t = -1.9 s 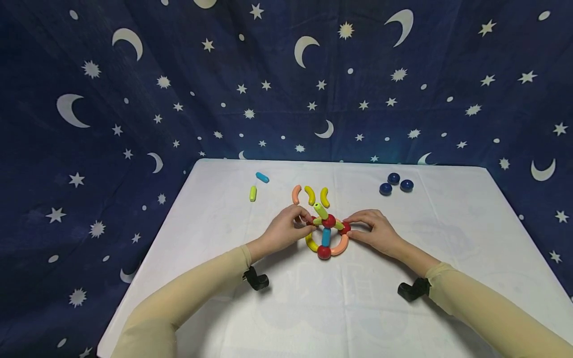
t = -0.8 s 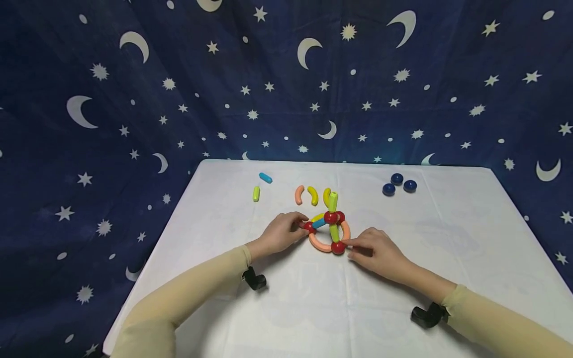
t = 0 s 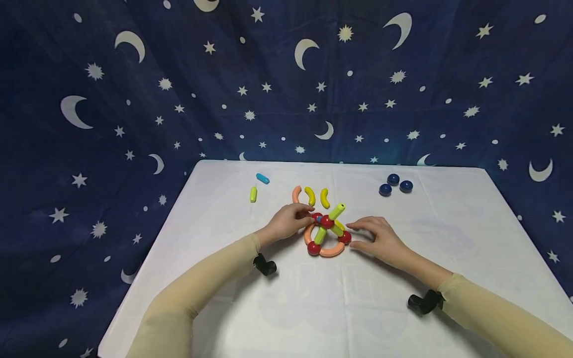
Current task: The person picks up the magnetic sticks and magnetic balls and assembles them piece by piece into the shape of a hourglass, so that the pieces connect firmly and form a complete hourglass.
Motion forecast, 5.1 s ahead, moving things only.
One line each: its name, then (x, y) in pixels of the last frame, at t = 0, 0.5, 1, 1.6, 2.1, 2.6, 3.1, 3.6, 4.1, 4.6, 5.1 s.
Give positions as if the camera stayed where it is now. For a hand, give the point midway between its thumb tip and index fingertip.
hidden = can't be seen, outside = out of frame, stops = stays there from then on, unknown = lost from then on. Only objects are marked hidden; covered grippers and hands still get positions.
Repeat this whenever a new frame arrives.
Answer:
lime green straight magnetic stick: (253, 195) (253, 195) (251, 192) (257, 193) (302, 201) (319, 208) stops
left hand: (315, 215) (264, 191) (252, 195) (258, 195) (304, 203) (320, 212) (324, 215) (327, 218) (332, 224) (334, 221) (327, 219)
right hand: (351, 236) (348, 236) (348, 237) (348, 237) (348, 236) (348, 236) (348, 236) (348, 236) (348, 236) (348, 237) (348, 222)

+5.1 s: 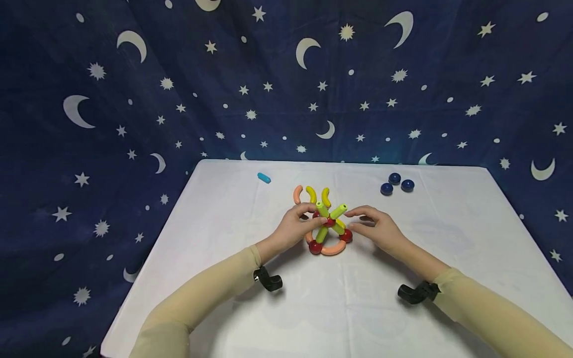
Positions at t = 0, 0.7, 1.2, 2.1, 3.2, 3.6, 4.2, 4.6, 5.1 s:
dark blue magnetic ball: (407, 185) (407, 185) (407, 185) (408, 186) (326, 185) (318, 194) stops
right hand: (349, 221) (340, 217) (410, 181) (414, 184) (333, 184) (321, 194) (320, 197) (328, 186) (396, 159)

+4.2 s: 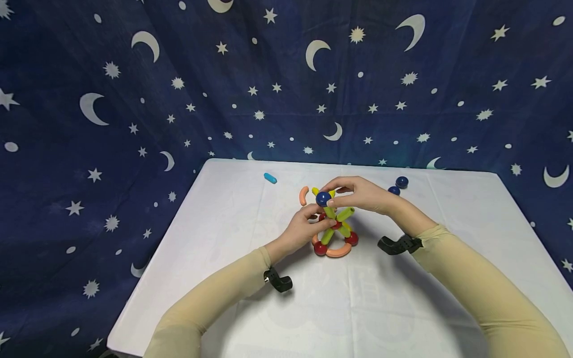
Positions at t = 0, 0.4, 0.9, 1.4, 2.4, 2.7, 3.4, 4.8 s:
dark blue magnetic ball: (402, 182) (402, 182) (402, 182) (402, 182) (402, 181) (408, 177) (361, 202) (352, 202)
right hand: (327, 199) (335, 188) (404, 162) (414, 175) (410, 181) (417, 176) (368, 203) (356, 203)

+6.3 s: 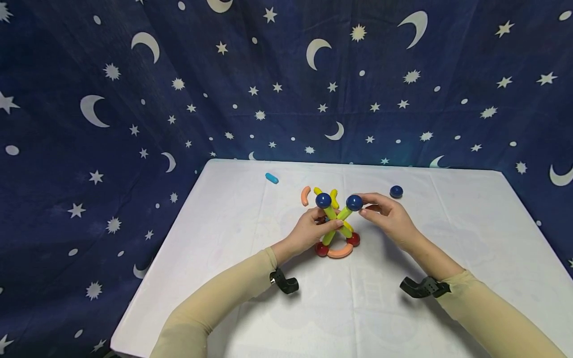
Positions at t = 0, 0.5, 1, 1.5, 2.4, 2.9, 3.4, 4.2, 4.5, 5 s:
yellow curved magnetic stick: (334, 199) (334, 199) (334, 199) (334, 200) (344, 197) (345, 179) (341, 183) (342, 188) stops
right hand: (360, 205) (351, 197) (337, 192) (337, 196) (354, 197) (348, 180) (344, 185) (343, 190) stops

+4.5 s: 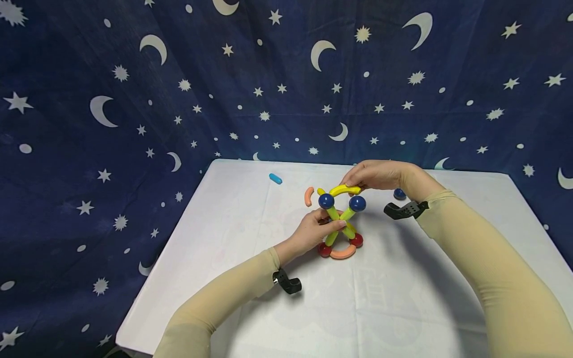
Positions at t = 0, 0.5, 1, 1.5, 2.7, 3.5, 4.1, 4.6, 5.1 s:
dark blue magnetic ball: (326, 201) (323, 202) (321, 203) (319, 204) (319, 204) (319, 205) (319, 205) (319, 205) (317, 209)
yellow curved magnetic stick: (345, 189) (342, 191) (340, 192) (339, 195) (340, 195) (340, 195) (340, 195) (339, 196) (334, 196)
right hand: (347, 189) (344, 191) (342, 193) (340, 194) (350, 184) (364, 242) (361, 242) (360, 241) (359, 236)

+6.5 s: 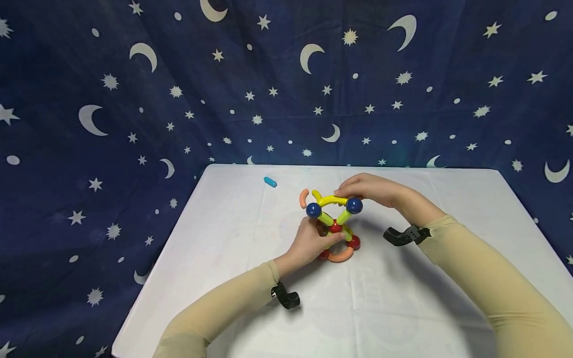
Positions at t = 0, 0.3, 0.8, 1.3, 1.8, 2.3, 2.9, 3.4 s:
lime green straight magnetic stick: (326, 219) (325, 220) (328, 214) (342, 210) stops
dark blue magnetic ball: (313, 210) (314, 210) (319, 199) (345, 195) stops
dark blue magnetic ball: (354, 205) (354, 206) (354, 219) (339, 226) stops
yellow curved magnetic stick: (332, 200) (332, 200) (341, 201) (354, 209) stops
left hand: (341, 228) (330, 246) (322, 242) (329, 225) (310, 208) (271, 182) (272, 189) (286, 187)
right hand: (338, 197) (338, 198) (349, 206) (357, 220) stops

